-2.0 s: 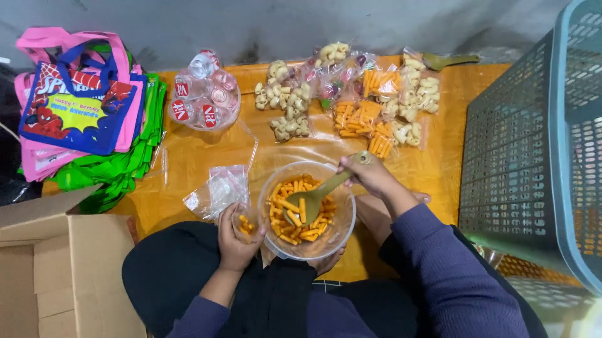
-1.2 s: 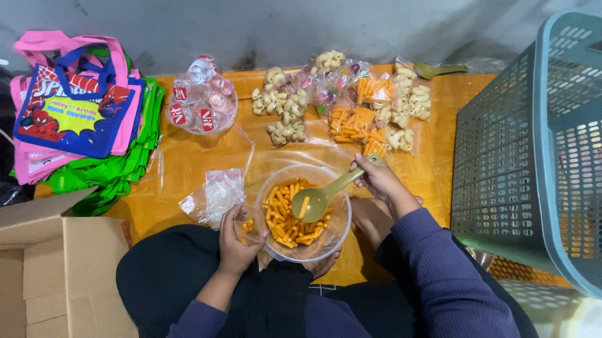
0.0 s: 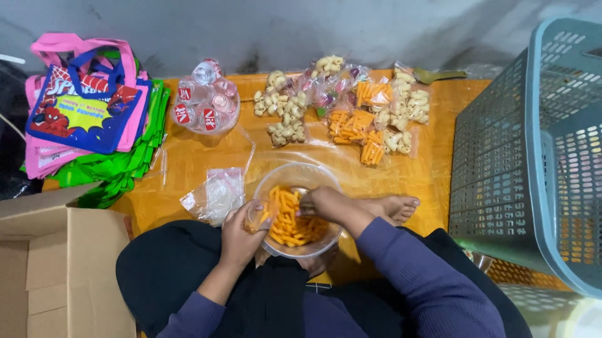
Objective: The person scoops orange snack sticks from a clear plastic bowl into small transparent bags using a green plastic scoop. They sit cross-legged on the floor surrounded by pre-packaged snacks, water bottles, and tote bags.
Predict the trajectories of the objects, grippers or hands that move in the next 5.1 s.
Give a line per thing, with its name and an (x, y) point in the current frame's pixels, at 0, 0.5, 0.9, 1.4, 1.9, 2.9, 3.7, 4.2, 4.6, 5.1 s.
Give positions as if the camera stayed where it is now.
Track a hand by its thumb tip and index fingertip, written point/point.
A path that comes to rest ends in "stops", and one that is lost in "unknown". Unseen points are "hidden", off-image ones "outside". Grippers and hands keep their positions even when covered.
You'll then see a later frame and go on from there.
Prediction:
green plastic scoop: (308, 204) (324, 200) (335, 191) (333, 187) (335, 187) (310, 205) (331, 198) (321, 192) (302, 213) (297, 223)
small transparent snack bag: (258, 217) (254, 222) (261, 223) (262, 224) (264, 224) (257, 227) (252, 227) stops
left hand: (271, 222)/(255, 200) (269, 226)/(254, 205) (275, 231)/(259, 206) (275, 232)/(259, 207) (277, 234)/(259, 205) (274, 234)/(254, 208) (267, 231)/(249, 206) stops
right hand: (300, 214)/(300, 210) (338, 164)/(336, 174) (353, 143)/(347, 161) (360, 143)/(351, 161) (360, 139)/(350, 159) (308, 211)/(308, 207) (348, 160)/(344, 174) (331, 165)/(331, 172) (302, 189)/(303, 198) (292, 215)/(294, 215)

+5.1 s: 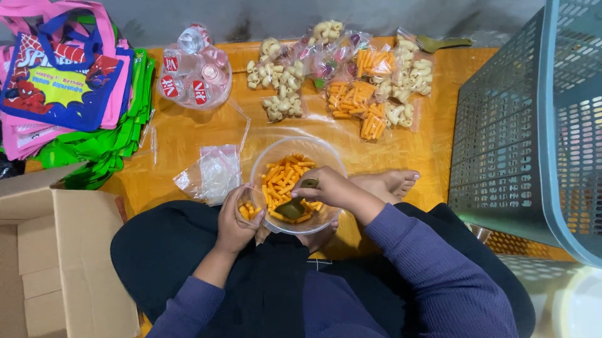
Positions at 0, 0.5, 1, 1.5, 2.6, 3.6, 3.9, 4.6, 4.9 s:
green plastic scoop: (297, 200) (303, 184) (306, 169) (295, 182) (287, 190) (295, 183) (312, 159) (310, 189) (322, 180)
right hand: (292, 192)/(293, 192) (322, 144)/(318, 157) (310, 153)/(312, 156) (301, 164)/(302, 170) (293, 170)/(292, 178) (309, 177)/(304, 177) (309, 161)/(309, 158) (305, 176)/(309, 181) (334, 142)/(332, 157)

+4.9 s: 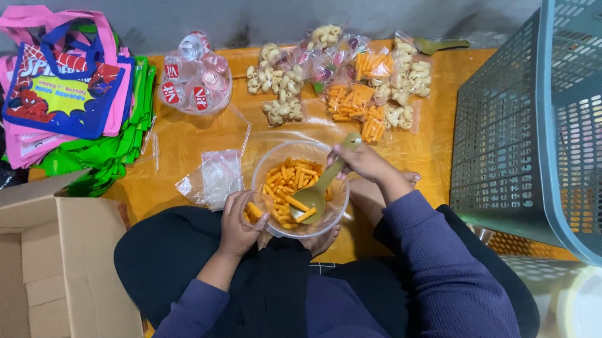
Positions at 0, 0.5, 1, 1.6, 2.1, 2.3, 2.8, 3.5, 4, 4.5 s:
green plastic scoop: (323, 183) (340, 173) (339, 172) (303, 186) (303, 195) (305, 191) (327, 176) (339, 165) (310, 169) (305, 168)
right hand: (333, 145)/(331, 160) (360, 127)/(350, 151) (362, 124)/(349, 148) (311, 183)/(305, 176) (293, 197)/(297, 197) (295, 194)/(300, 196) (343, 139)/(339, 153) (363, 126)/(356, 142) (331, 139)/(325, 149) (308, 176)/(301, 168)

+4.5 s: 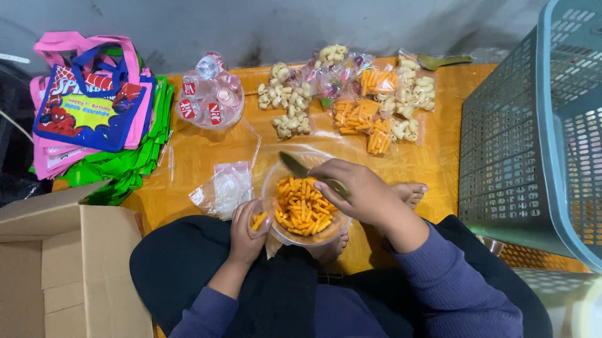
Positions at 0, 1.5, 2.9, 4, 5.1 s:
green plastic scoop: (312, 175) (330, 185) (312, 179) (317, 195) (301, 199)
left hand: (270, 219)/(259, 200) (275, 221)/(257, 198) (264, 217)/(267, 206) (280, 228)/(257, 201) (268, 222)/(251, 198)
right hand: (315, 182)/(308, 175) (346, 161)/(344, 161) (316, 190)/(313, 187) (331, 160)/(330, 169) (309, 178)/(307, 180)

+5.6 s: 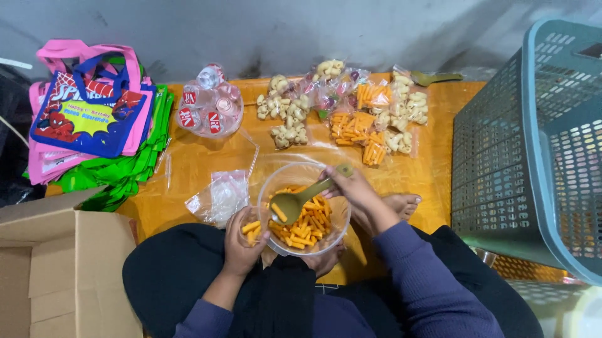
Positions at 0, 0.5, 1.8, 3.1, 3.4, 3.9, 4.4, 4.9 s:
green plastic scoop: (305, 196) (305, 204) (300, 204) (304, 203) (319, 203) (332, 214) (338, 193) (342, 185)
small transparent snack bag: (251, 228) (258, 230) (254, 228) (244, 233) (239, 224) (267, 204) (276, 207) (281, 210)
left hand: (269, 234)/(249, 207) (276, 240)/(253, 209) (272, 236)/(248, 207) (257, 224)/(256, 221) (254, 238)/(226, 201) (283, 212)/(257, 183) (289, 212)/(269, 188) (295, 217)/(276, 187)
right hand: (328, 167)/(323, 175) (315, 214)/(312, 200) (323, 172)/(315, 181) (299, 216)/(301, 213) (309, 210)/(315, 216) (353, 184)/(348, 193) (370, 168)/(362, 177) (378, 173)/(368, 183)

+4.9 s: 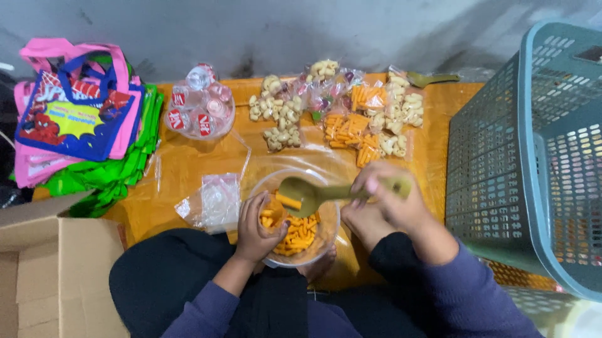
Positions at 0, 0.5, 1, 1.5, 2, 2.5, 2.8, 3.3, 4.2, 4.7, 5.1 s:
green plastic scoop: (331, 193) (307, 195) (311, 222) (326, 208) (305, 212) (331, 212) (332, 202) (332, 196) (330, 209) (322, 202) (316, 226)
small transparent snack bag: (271, 215) (259, 215) (269, 210) (260, 208) (263, 214) (266, 216) (267, 217) (266, 216) (273, 220) (272, 219) (268, 219)
left hand: (285, 222)/(266, 192) (265, 206)/(273, 197) (281, 217)/(266, 188) (271, 218)/(250, 183) (271, 227)/(255, 190) (281, 228)/(257, 189) (280, 226)/(259, 190) (282, 227)/(257, 190) (287, 234)/(271, 193) (286, 225)/(270, 196) (282, 224)/(265, 196)
right hand: (367, 182)/(358, 191) (321, 206)/(314, 199) (311, 227)/(315, 224) (347, 174)/(343, 183) (305, 227)/(306, 224) (342, 182)/(343, 193) (358, 167)/(353, 180) (366, 162)/(359, 175) (373, 181)/(354, 190) (328, 194)/(327, 193) (317, 212)/(316, 216)

